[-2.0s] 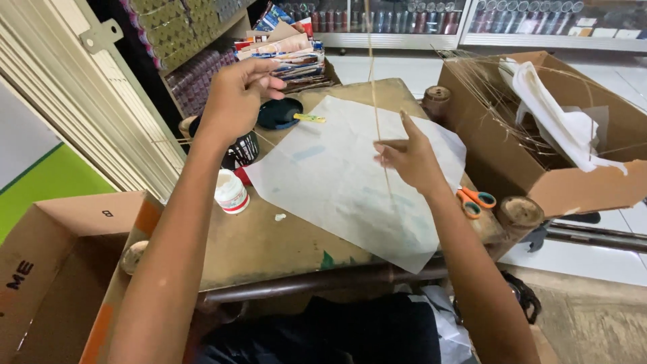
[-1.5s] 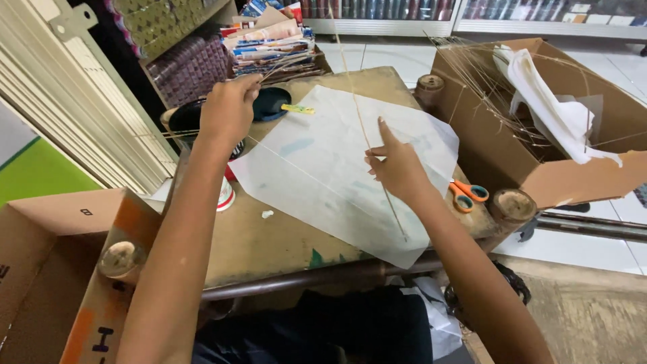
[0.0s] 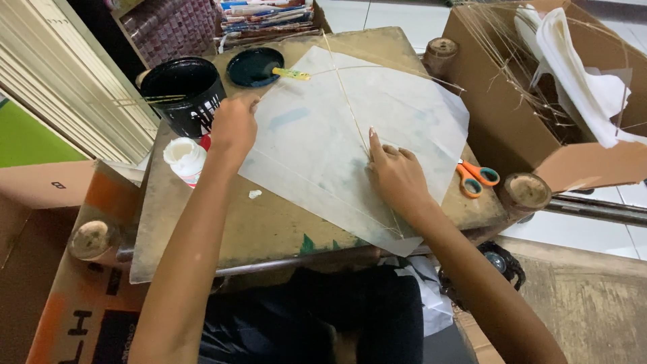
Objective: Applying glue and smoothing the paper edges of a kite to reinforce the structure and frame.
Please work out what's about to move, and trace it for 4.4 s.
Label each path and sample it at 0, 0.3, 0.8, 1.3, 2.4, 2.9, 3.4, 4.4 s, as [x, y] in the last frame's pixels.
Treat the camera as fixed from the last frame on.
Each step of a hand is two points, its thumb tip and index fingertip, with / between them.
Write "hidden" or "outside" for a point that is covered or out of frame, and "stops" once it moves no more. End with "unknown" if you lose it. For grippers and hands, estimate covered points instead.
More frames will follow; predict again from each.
left hand: [252, 109]/[257, 103] [254, 110]/[260, 105] [256, 122]/[261, 116] [257, 130]/[265, 122] [263, 133]/[275, 127] [270, 127]/[271, 121] [296, 116]/[294, 104] [337, 128]/[348, 117]
right hand: [374, 164]/[372, 133] [374, 163]/[365, 137] [374, 163]/[362, 142] stops

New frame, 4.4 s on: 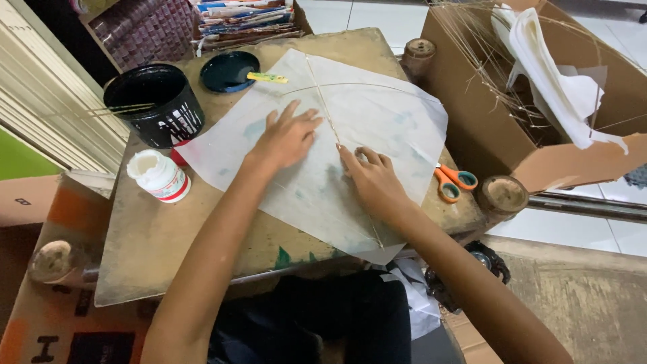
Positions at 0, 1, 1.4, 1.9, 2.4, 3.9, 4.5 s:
bamboo kite frame: [333, 128] [333, 131] [345, 155] [341, 144] [343, 152] [336, 140] [337, 137]
left hand: [312, 133]/[323, 121] [336, 149]/[338, 139] [340, 147]/[340, 145] [351, 161]/[346, 151] [349, 162]/[348, 153] [339, 154]/[348, 128] [330, 156]/[345, 121]
right hand: [351, 172]/[338, 151] [354, 183]/[350, 146] [390, 212]/[365, 174] [376, 209]/[361, 173] [384, 231]/[367, 201] [366, 220]/[355, 186] [359, 171]/[366, 121]

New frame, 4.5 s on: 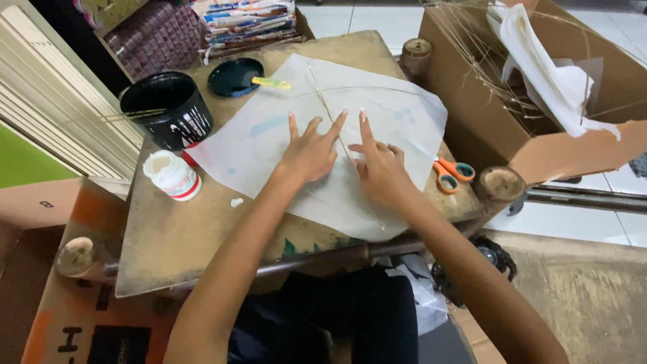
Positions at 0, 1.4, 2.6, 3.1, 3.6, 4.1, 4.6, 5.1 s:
left hand: [331, 150]/[345, 116] [315, 112]/[328, 80] [313, 105]/[322, 71] [312, 100]/[321, 69] [310, 91]/[316, 60] [323, 78]/[319, 59] [322, 67]/[315, 49] [317, 53]/[306, 37]
right hand: [359, 162]/[363, 115] [354, 171]/[343, 148] [345, 128]/[337, 94] [333, 120]/[322, 93] [337, 118]/[331, 86] [334, 115]/[327, 101] [334, 111]/[327, 104] [337, 116]/[327, 91]

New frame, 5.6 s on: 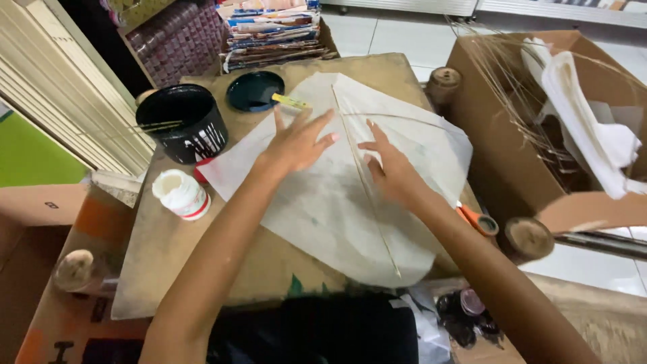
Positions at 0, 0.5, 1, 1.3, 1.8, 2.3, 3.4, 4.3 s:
bamboo kite frame: [357, 160] [354, 166] [348, 161] [349, 157] [350, 160] [348, 159] [353, 172] [360, 194]
white kite paper: [346, 172] [344, 176] [339, 171] [341, 171] [342, 173] [341, 174] [343, 181] [350, 200]
left hand: [337, 133]/[332, 112] [294, 166]/[285, 147] [294, 158]/[283, 144] [294, 148]/[285, 140] [299, 147]/[288, 139] [298, 142]/[287, 131] [341, 196]/[342, 171] [388, 258]/[394, 227]
right hand: [371, 161]/[370, 122] [362, 222]/[367, 175] [364, 208]/[360, 167] [366, 208]/[364, 171] [369, 207]/[364, 169] [370, 204]/[365, 166] [391, 257]/[384, 215] [390, 327]/[392, 295]

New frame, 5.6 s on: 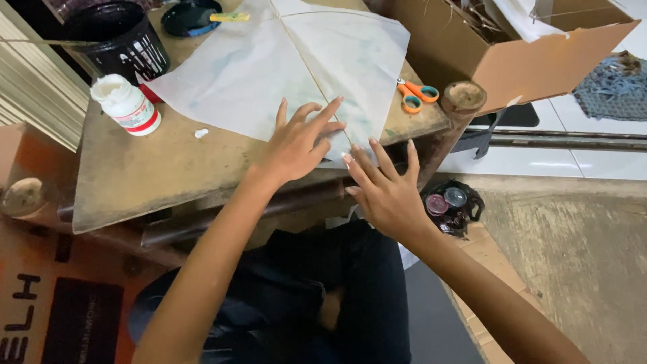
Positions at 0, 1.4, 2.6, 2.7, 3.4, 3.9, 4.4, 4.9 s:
left hand: [323, 141]/[341, 103] [335, 135]/[342, 104] [313, 105]/[317, 89] [308, 102]/[313, 86] [305, 95]/[301, 82] [305, 94]/[302, 81] [223, 51]/[222, 37] [67, 76]/[68, 58]
right hand: [346, 188]/[343, 158] [346, 178]/[359, 136] [350, 112]/[354, 73] [363, 106]/[362, 67] [351, 108]/[348, 85] [343, 100]/[341, 81] [279, 58]/[273, 35] [107, 75]/[99, 57]

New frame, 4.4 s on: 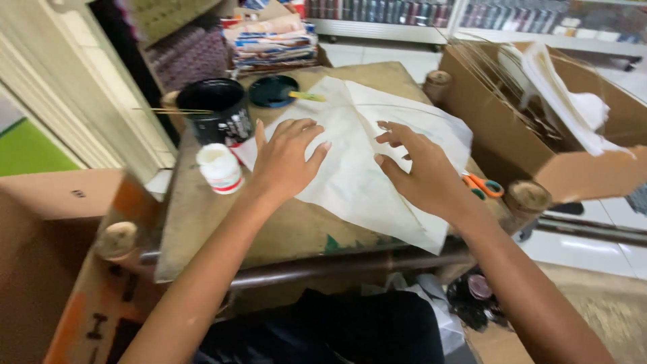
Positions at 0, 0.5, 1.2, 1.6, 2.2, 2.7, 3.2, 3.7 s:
white glue jar with red label: [220, 169] [220, 169] [236, 162] [254, 166] stops
left hand: [326, 143]/[323, 129] [192, 148]/[194, 133] [229, 176]/[227, 139] [239, 178]/[247, 149] [241, 180]/[247, 150] [240, 179]/[249, 149] [242, 180]/[253, 150] [237, 180]/[250, 146]
right hand: [381, 160]/[378, 141] [235, 159]/[228, 141] [245, 177]/[236, 162] [265, 185]/[250, 170] [259, 178]/[265, 176] [279, 182]/[258, 163] [270, 195]/[251, 173] [256, 189]/[248, 168]

